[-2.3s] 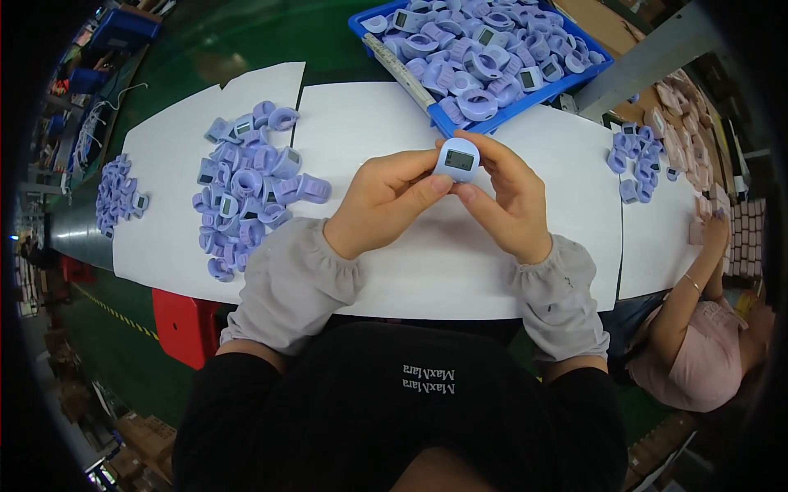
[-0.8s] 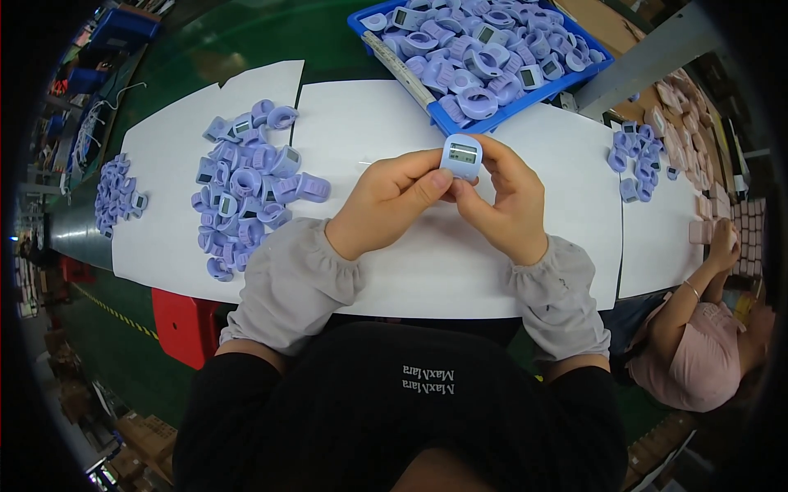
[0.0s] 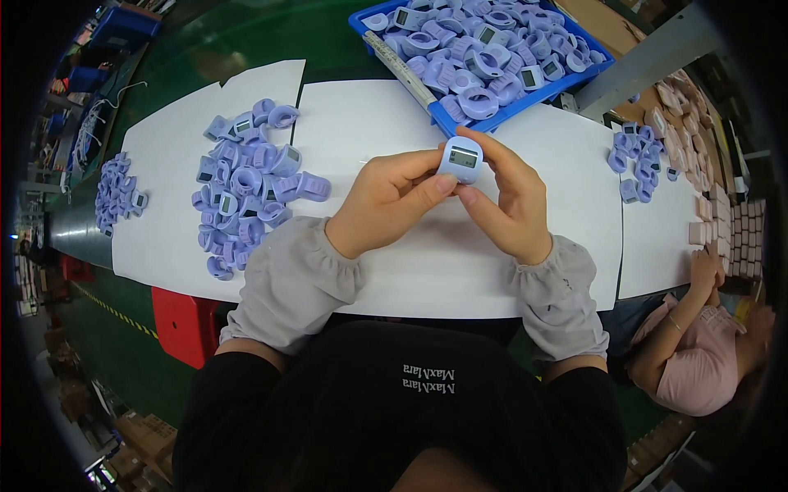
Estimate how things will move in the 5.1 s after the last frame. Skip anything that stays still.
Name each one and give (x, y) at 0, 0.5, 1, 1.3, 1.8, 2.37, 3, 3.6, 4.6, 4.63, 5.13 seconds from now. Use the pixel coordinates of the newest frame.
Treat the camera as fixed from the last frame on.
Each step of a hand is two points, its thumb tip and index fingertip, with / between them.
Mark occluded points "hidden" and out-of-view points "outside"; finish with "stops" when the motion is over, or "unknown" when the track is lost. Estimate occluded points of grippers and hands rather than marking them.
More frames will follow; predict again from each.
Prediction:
lavender ring-shaped digital counter: (462, 159) (535, 118) hidden hidden hidden hidden hidden hidden hidden hidden hidden
lavender ring-shaped digital counter: (282, 116) (282, 116) (297, 109) (461, 165) (468, 142) (454, 136) (459, 152) stops
left hand: (446, 180)/(465, 162) (401, 138)/(404, 128) (302, 118)/(299, 116) (426, 152)/(441, 157) (453, 184)/(454, 148) (442, 164)/(447, 139) (447, 177)/(459, 157) (449, 180)/(461, 159) (452, 182)/(461, 163) stops
right hand: (466, 191)/(462, 128) (524, 140)/(542, 104) (608, 113)/(639, 100) (463, 174)/(456, 128) (459, 164)/(468, 113) (460, 168)/(461, 144) (460, 178)/(455, 123) (464, 177)/(456, 132) (464, 180)/(456, 134) stops

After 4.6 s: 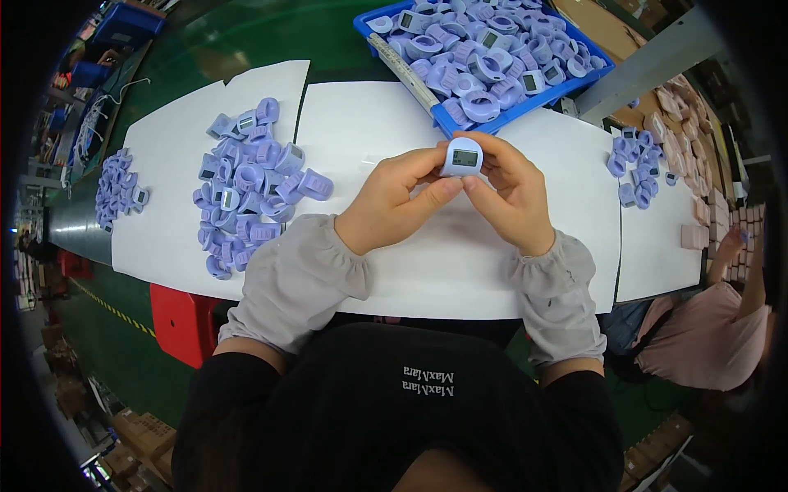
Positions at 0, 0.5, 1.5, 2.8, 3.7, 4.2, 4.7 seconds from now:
left hand: (453, 183)/(463, 164) (450, 181)/(460, 166) (450, 176)/(464, 163) (451, 180)/(462, 169) (444, 170)/(464, 158) (451, 179)/(460, 157) (450, 184)/(457, 153)

